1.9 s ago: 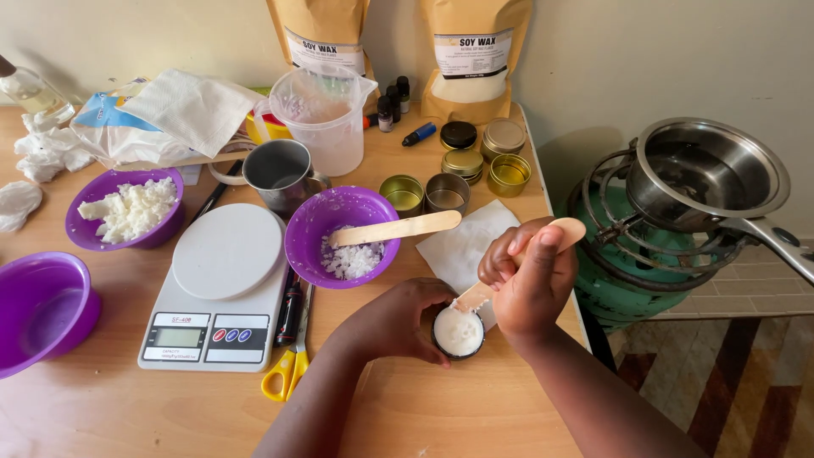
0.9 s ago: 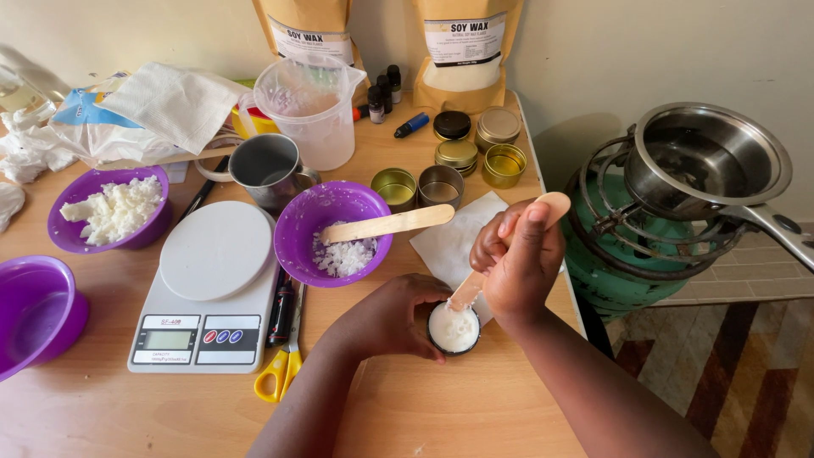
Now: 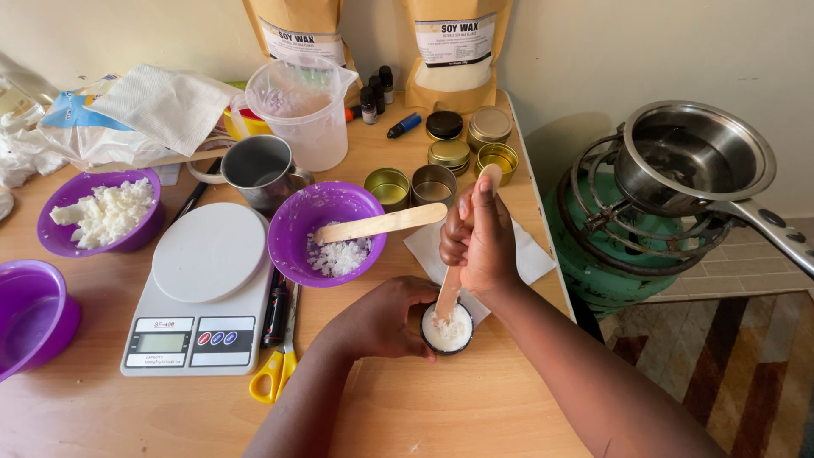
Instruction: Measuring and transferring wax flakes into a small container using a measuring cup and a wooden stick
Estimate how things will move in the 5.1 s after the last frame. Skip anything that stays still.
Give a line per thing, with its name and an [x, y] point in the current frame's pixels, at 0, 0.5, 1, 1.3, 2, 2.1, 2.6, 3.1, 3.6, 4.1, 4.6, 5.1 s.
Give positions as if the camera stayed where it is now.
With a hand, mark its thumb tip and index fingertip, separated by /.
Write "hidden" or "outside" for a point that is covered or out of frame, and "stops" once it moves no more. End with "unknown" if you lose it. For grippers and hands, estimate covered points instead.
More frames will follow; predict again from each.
flat wooden stick: [466, 244] [488, 254] [505, 260] [505, 256] [497, 247] [496, 246] [475, 250] [505, 255] [508, 260] [487, 278] [494, 256] [491, 253]
left hand: [435, 366]/[451, 308] [435, 378]/[449, 299] [436, 373]/[439, 305] [436, 372]/[442, 303] [440, 370]/[449, 304] [438, 369]/[447, 303] [436, 369]/[448, 306] [430, 362]/[449, 298] [431, 367]/[441, 299] [429, 366]/[434, 302] [437, 373]/[447, 299] [442, 371]/[450, 302]
right hand: [490, 178]/[465, 210] [533, 195]/[495, 227] [531, 219]/[500, 236] [534, 212]/[502, 232] [528, 191]/[502, 213] [524, 190]/[499, 215] [501, 192]/[476, 218] [546, 202]/[512, 224] [540, 218]/[506, 236] [510, 255]/[478, 269] [511, 208]/[486, 223] [507, 208]/[488, 213]

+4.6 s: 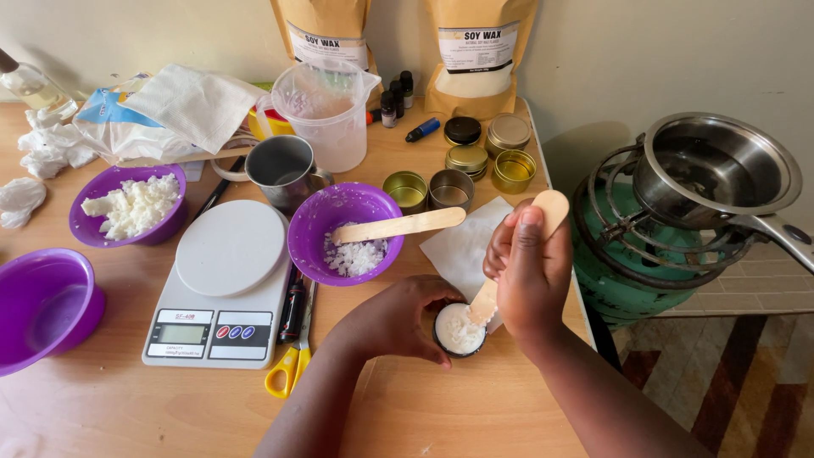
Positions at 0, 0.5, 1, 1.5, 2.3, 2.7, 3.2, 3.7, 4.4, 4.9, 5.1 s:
flat wooden stick: [515, 260] [511, 256] [500, 248] [494, 249] [520, 255] [513, 253] [499, 247] [515, 270] [521, 260] [510, 248] [504, 248]
left hand: [452, 374]/[464, 301] [458, 372]/[466, 304] [460, 372]/[469, 306] [446, 353]/[472, 298] [455, 366]/[463, 298] [454, 363]/[468, 296] [447, 361]/[473, 294] [454, 370]/[466, 278] [450, 359]/[461, 298] [447, 356]/[464, 277] [443, 351]/[464, 270]
right hand: [534, 213]/[508, 227] [529, 213]/[509, 217] [519, 197]/[500, 210] [523, 197]/[500, 212] [537, 213]/[519, 215] [531, 211]/[514, 212] [516, 199]/[499, 206] [531, 233]/[510, 246] [537, 218]/[517, 249] [534, 196]/[518, 229] [531, 191]/[514, 225]

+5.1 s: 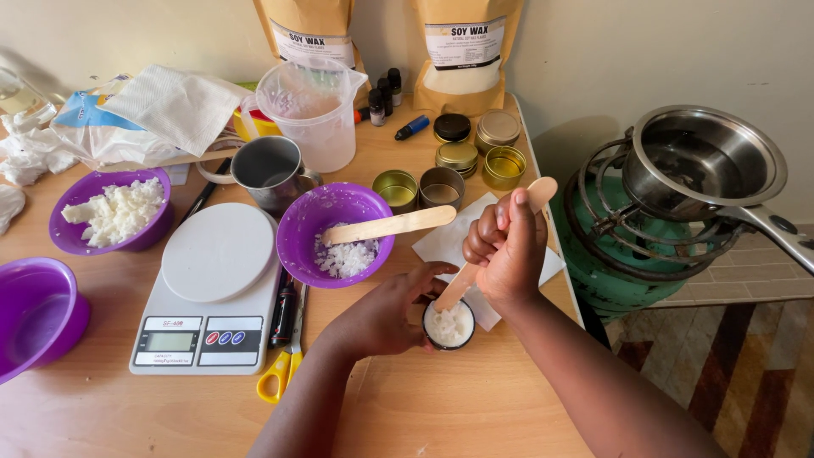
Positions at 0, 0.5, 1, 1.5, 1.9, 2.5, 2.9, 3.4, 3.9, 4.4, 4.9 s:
small black tin of wax: [448, 323] [447, 322] [447, 321] [451, 320] [449, 322] [450, 323] [447, 330] [326, 228] [328, 230] [326, 227] [322, 226]
flat wooden stick: [493, 247] [496, 257] [512, 264] [509, 256] [499, 248] [489, 249] [536, 274] [412, 252] [411, 246] [405, 264] [408, 259]
left hand: [435, 351]/[454, 270] [449, 379]/[445, 293] [443, 363]/[444, 291] [442, 360]/[449, 296] [445, 359]/[455, 297] [436, 354]/[463, 287] [440, 367]/[461, 301] [326, 252]/[318, 194] [316, 249]/[331, 192] [319, 252]/[339, 199] [314, 245]/[333, 195]
right hand: [519, 188]/[503, 223] [519, 215]/[503, 251] [525, 221]/[505, 250] [515, 213]/[500, 245] [508, 199]/[501, 232] [505, 200]/[500, 237] [553, 240]/[551, 285] [419, 268]/[401, 244] [417, 246]/[404, 247] [408, 271]/[401, 276] [408, 270]/[399, 269]

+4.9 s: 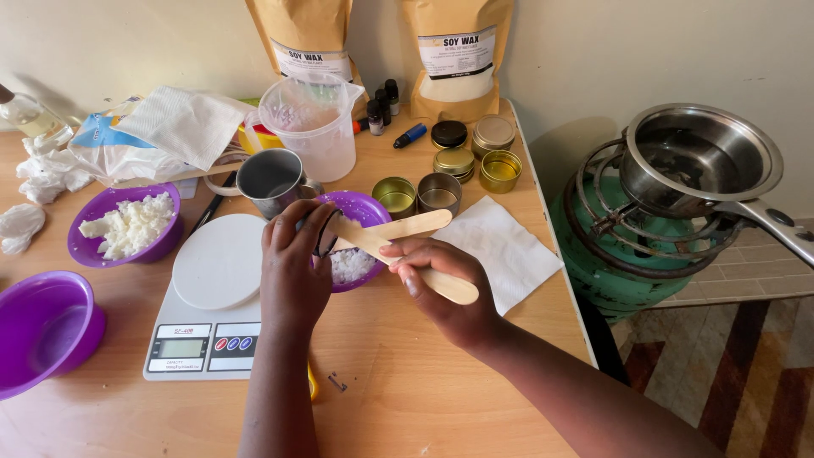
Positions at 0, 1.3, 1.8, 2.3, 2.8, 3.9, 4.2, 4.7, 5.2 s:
small black tin of wax: [322, 233] [325, 233] [327, 235] [326, 236] [321, 229] [320, 232] [310, 226] [450, 348] [448, 351]
flat wooden stick: [401, 261] [405, 268] [404, 266] [409, 253] [419, 250] [423, 239] [428, 229] [428, 225] [414, 264]
left hand: [315, 252]/[331, 203] [320, 253]/[333, 205] [321, 255]/[338, 210] [318, 242]/[348, 214] [309, 244]/[327, 203] [354, 245]/[293, 206] [339, 232]/[278, 203] [437, 380]/[468, 328] [395, 268]/[372, 229]
right hand: [401, 271]/[393, 271] [397, 285]/[390, 284] [395, 278]/[390, 276] [409, 245]/[399, 259] [429, 244]/[421, 254] [441, 233]/[413, 226] [445, 230]/[421, 224] [460, 225]/[426, 215] [401, 269]/[404, 257]

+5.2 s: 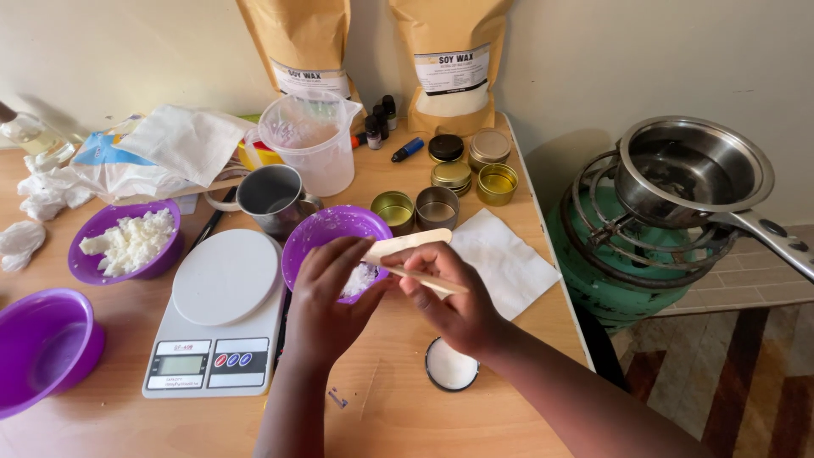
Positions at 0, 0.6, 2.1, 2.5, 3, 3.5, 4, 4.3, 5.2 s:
flat wooden stick: [415, 276] [246, 242] [296, 245] [287, 248] [296, 249] [281, 250] [248, 251] [261, 266] [258, 261]
flat wooden stick: [396, 247] [384, 249] [393, 260] [400, 259] [395, 268] [397, 259] [409, 248] [396, 254] [381, 273]
left hand: [396, 280]/[373, 241] [275, 236]/[278, 249] [312, 240]/[313, 245] [308, 241]/[306, 245] [313, 240]/[308, 238] [303, 240]/[300, 239] [284, 238]/[287, 240] [275, 241]/[300, 259] [289, 235]/[301, 254]
right hand: [402, 281]/[405, 269] [421, 240]/[425, 225] [443, 263]/[428, 264] [438, 256]/[423, 257] [430, 267]/[417, 269] [431, 263]/[417, 262] [436, 256]/[428, 247] [421, 267]/[408, 251] [417, 292]/[399, 290]

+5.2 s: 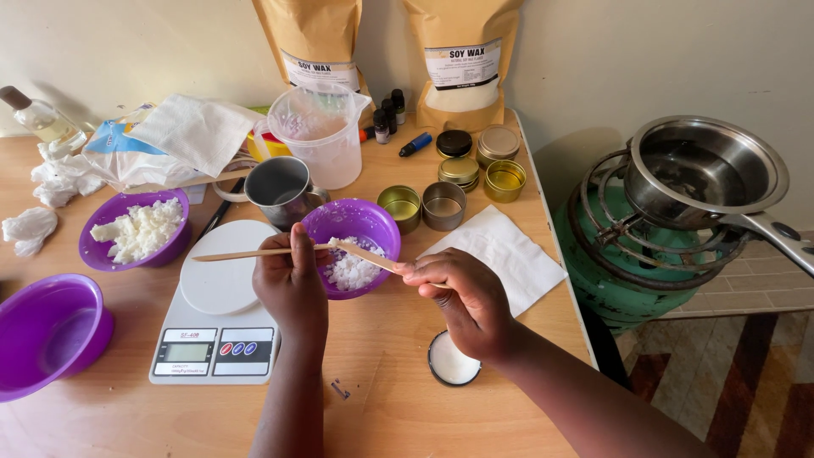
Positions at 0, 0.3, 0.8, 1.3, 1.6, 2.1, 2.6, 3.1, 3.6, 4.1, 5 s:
flat wooden stick: [265, 252] [264, 252] [268, 259] [263, 263] [261, 265] [260, 263] [247, 268] [253, 266] [251, 266] [254, 260] [239, 268]
flat wooden stick: [388, 265] [395, 264] [399, 252] [371, 247] [359, 259] [372, 253] [384, 248] [358, 265] [379, 249] [380, 248] [384, 261]
left hand: [295, 227]/[307, 246] [290, 230]/[304, 249] [281, 239]/[300, 241] [272, 237]/[291, 238] [268, 242]/[292, 240] [266, 243]/[296, 244] [249, 245]/[274, 249] [259, 242]/[286, 241] [256, 245]/[282, 245] [265, 231]/[294, 243] [233, 239]/[275, 246]
right hand: [423, 286]/[404, 283] [431, 283]/[412, 281] [428, 261]/[421, 244] [419, 285]/[391, 246] [413, 303]/[381, 262] [418, 299]/[392, 253] [427, 287]/[399, 252] [409, 315]/[377, 270] [423, 295]/[398, 256] [425, 297]/[399, 254] [419, 302]/[394, 261]

